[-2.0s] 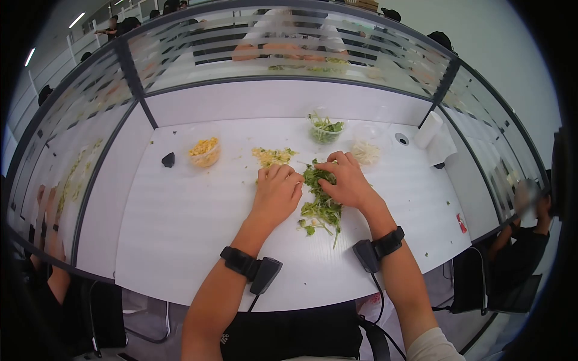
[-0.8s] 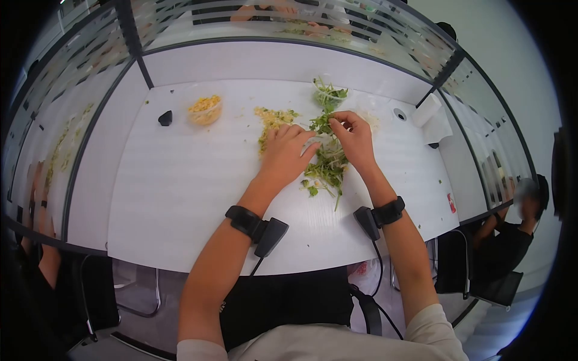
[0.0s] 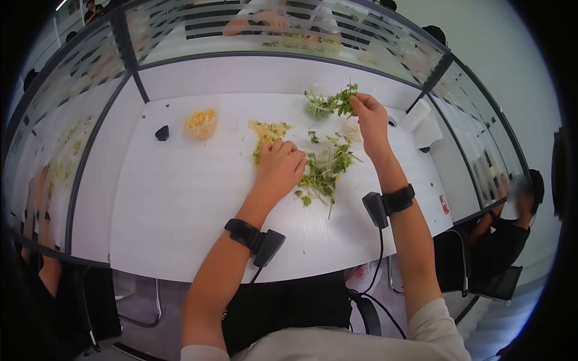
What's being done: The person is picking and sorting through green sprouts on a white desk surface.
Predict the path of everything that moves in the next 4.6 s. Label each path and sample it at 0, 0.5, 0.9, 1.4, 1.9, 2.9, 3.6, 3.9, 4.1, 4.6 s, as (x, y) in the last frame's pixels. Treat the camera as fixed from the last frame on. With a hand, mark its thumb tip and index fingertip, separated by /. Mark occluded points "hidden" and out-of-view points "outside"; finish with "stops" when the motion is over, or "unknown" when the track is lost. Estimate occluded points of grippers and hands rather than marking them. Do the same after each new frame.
bunch of leafy green sprouts: (343, 101) (321, 99) stops
left hand: (303, 162)/(303, 158) (305, 159)/(304, 157) (299, 151)/(297, 150) (304, 153)/(302, 150) (303, 154)/(300, 151) (297, 156)/(301, 150) (294, 161)/(295, 157) (295, 152)/(296, 148) (296, 151)/(298, 145) (302, 157)/(308, 145)
right hand: (351, 98)/(348, 98) (344, 82)/(343, 77) (309, 152)/(310, 145) (315, 152)/(315, 146) (308, 158)/(308, 158) (365, 131)/(375, 120) (322, 149)/(323, 150) (324, 149)/(324, 148) (320, 152)/(318, 150) (313, 158)/(312, 152)

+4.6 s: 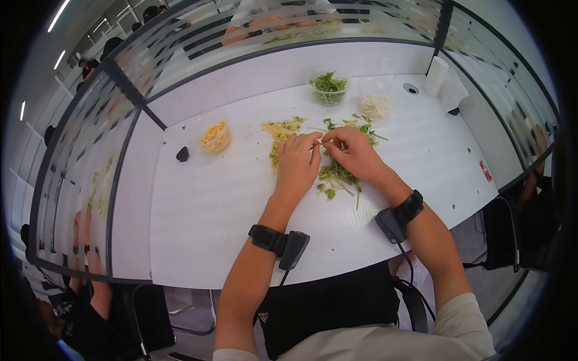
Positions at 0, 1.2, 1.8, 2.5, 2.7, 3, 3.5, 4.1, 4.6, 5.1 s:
white bean sprout: (321, 141) (362, 106) hidden hidden hidden hidden hidden hidden hidden hidden
small green sprout piece: hidden hidden hidden (347, 111) (361, 59) (352, 79) hidden hidden hidden hidden
left hand: (316, 149)/(319, 135) (314, 149)/(317, 142) (316, 155)/(318, 148) (315, 154)/(319, 148) (316, 154)/(319, 149) (314, 154)/(317, 148) (314, 153)/(318, 149) (315, 153)/(317, 149) (316, 154)/(317, 150) (316, 150)/(316, 143)
right hand: (327, 147)/(326, 141) (364, 112)/(361, 110) (351, 137)/(348, 133) (350, 115)/(351, 110) (364, 66)/(364, 61) (353, 87)/(351, 80) (344, 135)/(351, 135) (339, 136)/(344, 131) (341, 139)/(344, 137) (335, 133)/(340, 132)

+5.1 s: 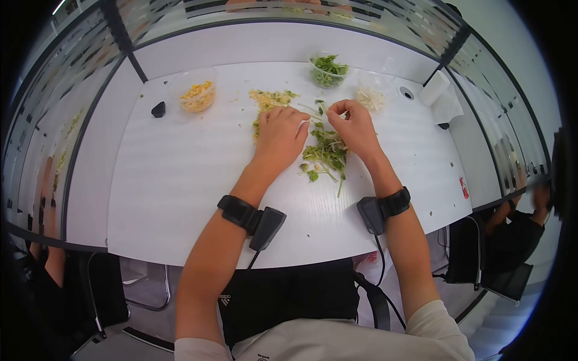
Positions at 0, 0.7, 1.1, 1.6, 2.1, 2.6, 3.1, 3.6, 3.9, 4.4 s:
thin pale green sprout stem: (321, 114) (311, 112) (310, 113) (341, 56) hidden hidden hidden hidden hidden hidden
left hand: (306, 127)/(307, 121) (310, 118)/(309, 117) (309, 118)/(308, 117) (306, 119)/(307, 118) (301, 131)/(302, 123) (287, 121)/(288, 113) (297, 129)/(299, 126) (295, 129)/(297, 124) (296, 129)/(297, 127) (305, 121)/(305, 119)
right hand: (329, 115)/(333, 115) (318, 118)/(317, 114) (316, 120)/(314, 114) (344, 59)/(345, 53) (352, 97)/(346, 97) (345, 110)/(344, 111) (336, 111)/(335, 113) unknown

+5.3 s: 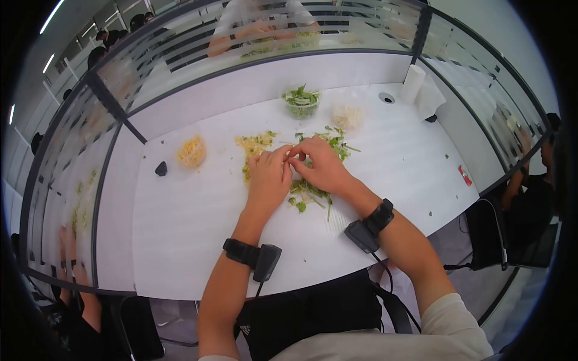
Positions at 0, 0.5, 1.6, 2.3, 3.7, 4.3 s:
white bean sprout: (289, 156) (290, 155) (290, 154) (292, 154) (361, 109) hidden
right hand: (294, 162)/(296, 159) (294, 163)/(295, 159) (298, 160)/(300, 155) (301, 156)/(304, 154) (365, 111)/(368, 109) (355, 116)/(358, 113)

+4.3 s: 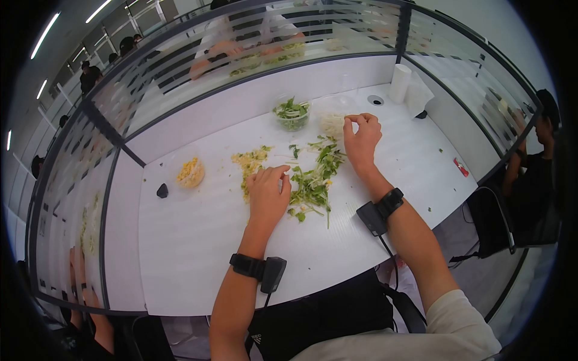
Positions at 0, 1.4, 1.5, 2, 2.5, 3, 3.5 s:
left hand: (286, 179)/(287, 170) (292, 186)/(292, 182) (292, 185)/(292, 182) (290, 182)/(290, 178) (293, 185)/(294, 180) (290, 182)/(289, 179) (281, 174)/(279, 171)
right hand: (345, 123)/(347, 119) (307, 156)/(306, 155) (307, 156)/(307, 155) (307, 155)/(306, 154) (307, 155)/(306, 155) (307, 155)/(306, 155) (304, 162)/(302, 160)

